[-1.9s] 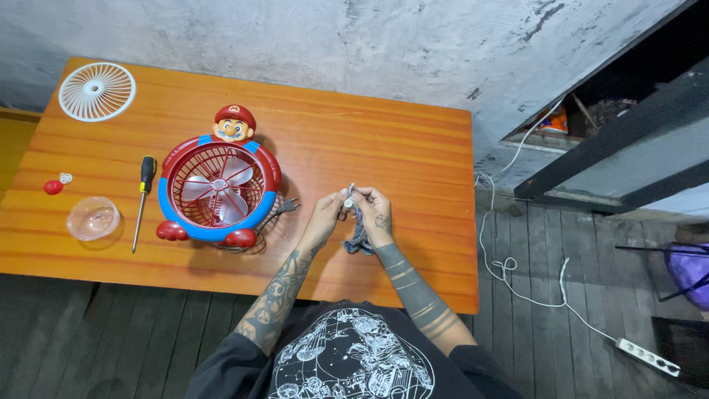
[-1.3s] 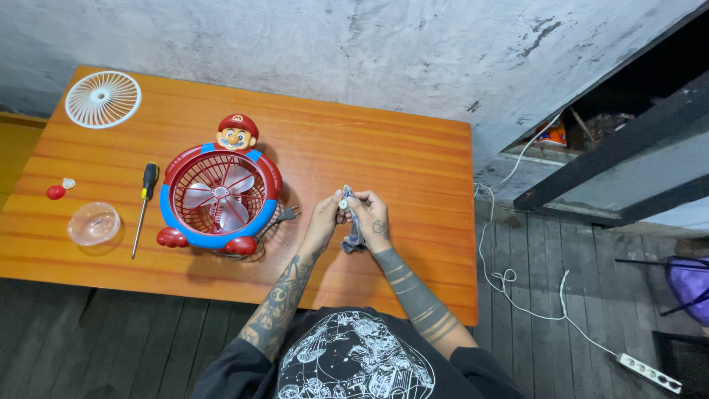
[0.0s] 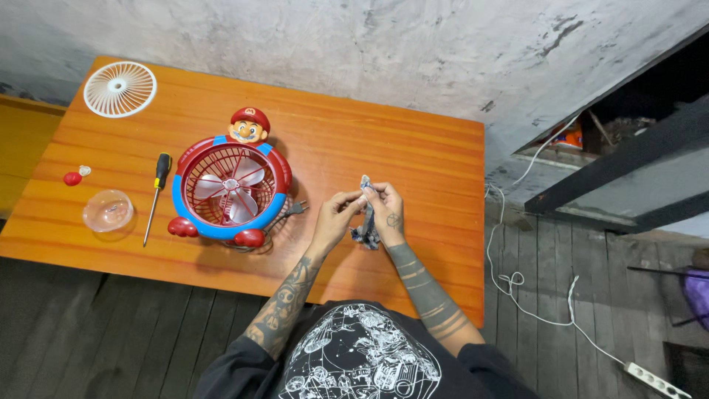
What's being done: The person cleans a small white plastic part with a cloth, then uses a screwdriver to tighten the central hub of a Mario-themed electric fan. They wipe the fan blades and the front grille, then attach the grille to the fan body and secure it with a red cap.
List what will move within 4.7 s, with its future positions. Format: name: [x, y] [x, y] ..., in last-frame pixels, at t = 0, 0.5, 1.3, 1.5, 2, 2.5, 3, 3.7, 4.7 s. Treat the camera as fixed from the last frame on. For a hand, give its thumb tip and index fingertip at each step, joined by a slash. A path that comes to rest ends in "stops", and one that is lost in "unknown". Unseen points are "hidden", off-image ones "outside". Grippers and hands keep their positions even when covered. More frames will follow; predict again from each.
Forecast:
small white plastic hub part: [364, 191] [353, 201] [360, 196] [357, 193] [354, 195] [360, 199] [361, 198] [356, 197] [355, 199]
left hand: [360, 201]/[363, 194] [348, 195]/[348, 192] [356, 202]/[356, 190] [351, 198]/[352, 185] [351, 197]/[357, 186] [357, 203]/[357, 186] [358, 202]/[359, 191] [357, 201]/[352, 181] [352, 199]/[352, 189]

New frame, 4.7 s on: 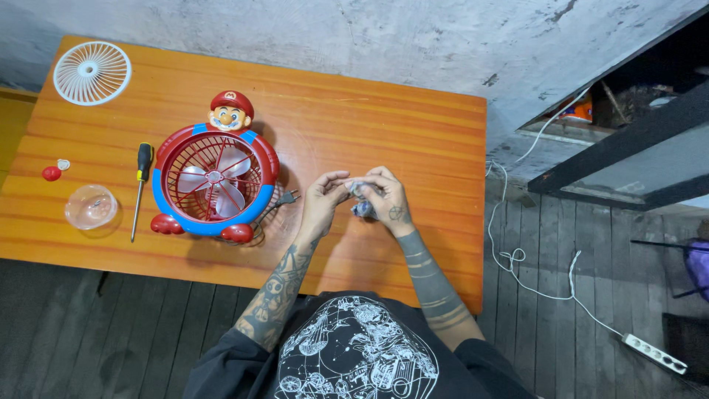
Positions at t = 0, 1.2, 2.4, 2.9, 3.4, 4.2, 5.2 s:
small white plastic hub part: [350, 185] [361, 182] [370, 195] [331, 202] [275, 199] [217, 170] [178, 162]
blue and white checked cloth: [362, 203] [364, 206] [370, 213] [373, 225] [372, 219] stops
left hand: [347, 185]/[347, 174] [360, 187]/[356, 171] [365, 203]/[369, 188] [320, 205]/[334, 198] [267, 196]/[284, 201] [194, 179]/[196, 167] [148, 186]/[145, 171]
right hand: [363, 190]/[355, 183] [365, 181]/[367, 174] [379, 184]/[375, 184] [378, 206]/[382, 201] [270, 209]/[265, 192] [211, 172]/[215, 163] [161, 166]/[159, 152]

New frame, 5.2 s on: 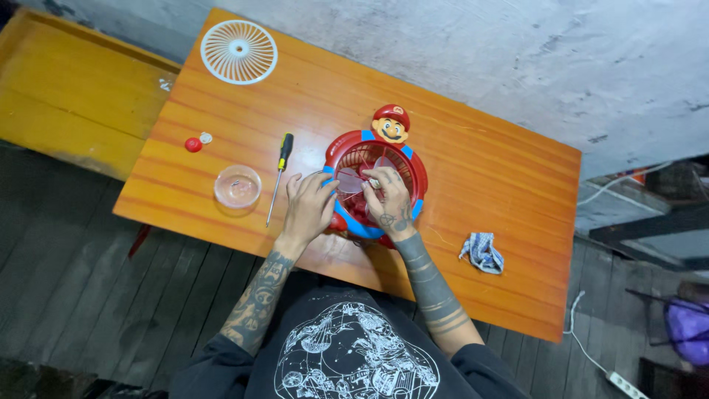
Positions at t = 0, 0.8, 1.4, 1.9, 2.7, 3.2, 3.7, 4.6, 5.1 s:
black and yellow screwdriver: [281, 165] [295, 155] [299, 165] [277, 168] [305, 169] [365, 185] [433, 205] [424, 196] [435, 176]
left hand: [334, 198]/[337, 184] [215, 186]/[215, 170] [218, 208]/[213, 173] [227, 210]/[225, 175] [230, 194]/[232, 180] [280, 207]/[281, 198] [337, 211]/[336, 182] [364, 208]/[372, 174] [377, 201]/[386, 172]
right hand: [365, 185]/[366, 172] [287, 167]/[303, 144] [292, 165]/[307, 152] [272, 166]/[289, 160] [302, 172]/[323, 156] [364, 189]/[387, 169] [433, 209]/[463, 190] [416, 197]/[468, 164] [452, 179]/[460, 153]

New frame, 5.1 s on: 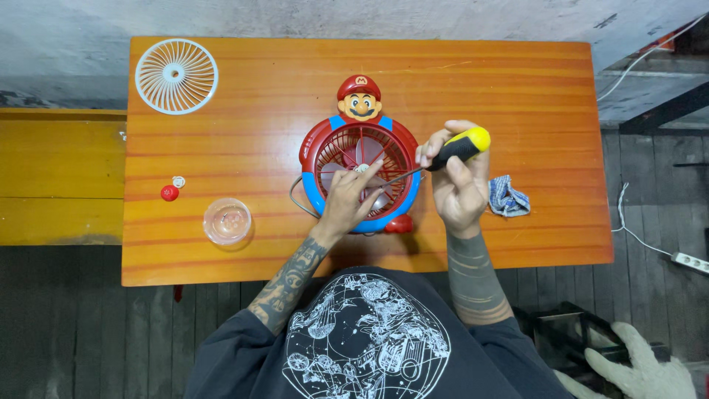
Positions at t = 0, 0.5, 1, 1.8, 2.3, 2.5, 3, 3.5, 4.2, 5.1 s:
black and yellow screwdriver: [434, 162] [428, 142] [421, 137] [415, 137] [401, 135] [413, 141] [404, 142] [396, 143] [403, 146] [412, 147]
left hand: [381, 191]/[380, 159] [370, 182]/[366, 158] [370, 174]/[368, 164] stops
right hand: [455, 160]/[455, 126] [447, 134]/[452, 106] [436, 128]/[441, 101] [441, 129]/[434, 101] [427, 132]/[416, 107] [407, 123]/[437, 106] [420, 127]/[414, 89] [410, 130]/[400, 102] [407, 141]/[408, 121] [414, 142]/[429, 123]

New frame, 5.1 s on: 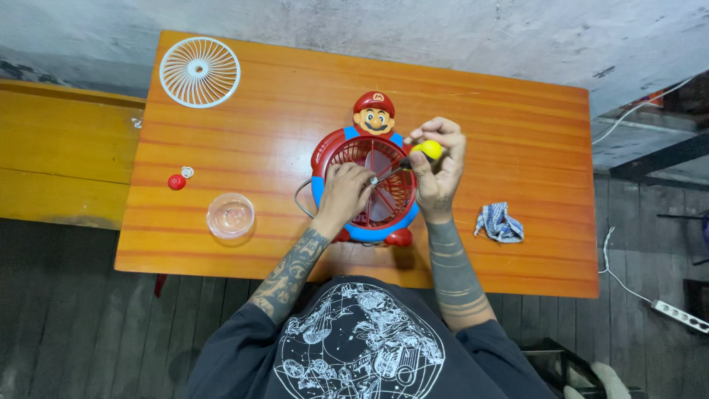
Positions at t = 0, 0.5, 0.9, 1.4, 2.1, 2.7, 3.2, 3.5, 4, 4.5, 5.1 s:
black and yellow screwdriver: [413, 160] [410, 165] [372, 176] [233, 186] [214, 191] [256, 184] [329, 183] [386, 196] [446, 211] [469, 218] [460, 229]
left hand: [372, 186]/[373, 177] [371, 185]/[371, 175] [316, 193]/[316, 172] [188, 197]/[186, 185] [191, 227]/[197, 212] [212, 222]/[215, 203] [255, 205]/[262, 192] [282, 199]/[283, 191] [318, 192]/[326, 192] [340, 188]/[350, 189] [338, 186]/[349, 188]
right hand: [416, 154]/[431, 139] [415, 167]/[417, 137] [376, 159]/[394, 139] [228, 165]/[240, 168] [209, 181]/[220, 181] [266, 160]/[274, 164] [358, 163]/[356, 160] [423, 179]/[421, 174] [491, 207]/[486, 194] [513, 215]/[509, 201] [504, 230]/[503, 214]

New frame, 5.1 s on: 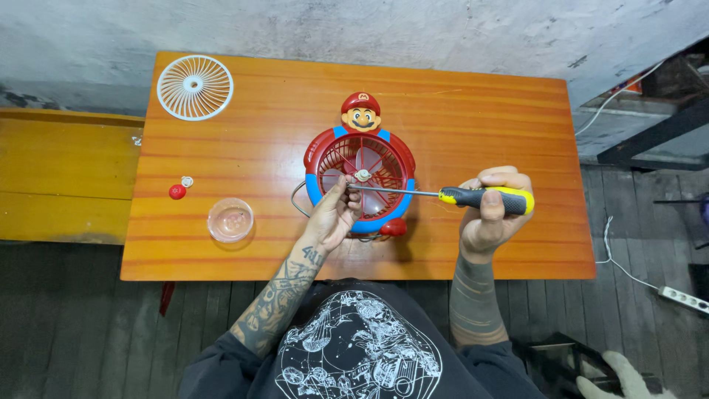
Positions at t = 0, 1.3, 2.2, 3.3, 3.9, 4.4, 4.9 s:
black and yellow screwdriver: [452, 196] [396, 175] [382, 119] [373, 119] [367, 131] stops
left hand: [338, 178]/[349, 180] [338, 178]/[345, 182] [355, 197]/[348, 173] [350, 201]/[351, 170] stops
right hand: [491, 191]/[489, 179] [402, 185]/[445, 151] [379, 127]/[386, 79] [368, 130]/[371, 82] [355, 147]/[356, 111] [366, 143]/[357, 104] [360, 144]/[348, 106]

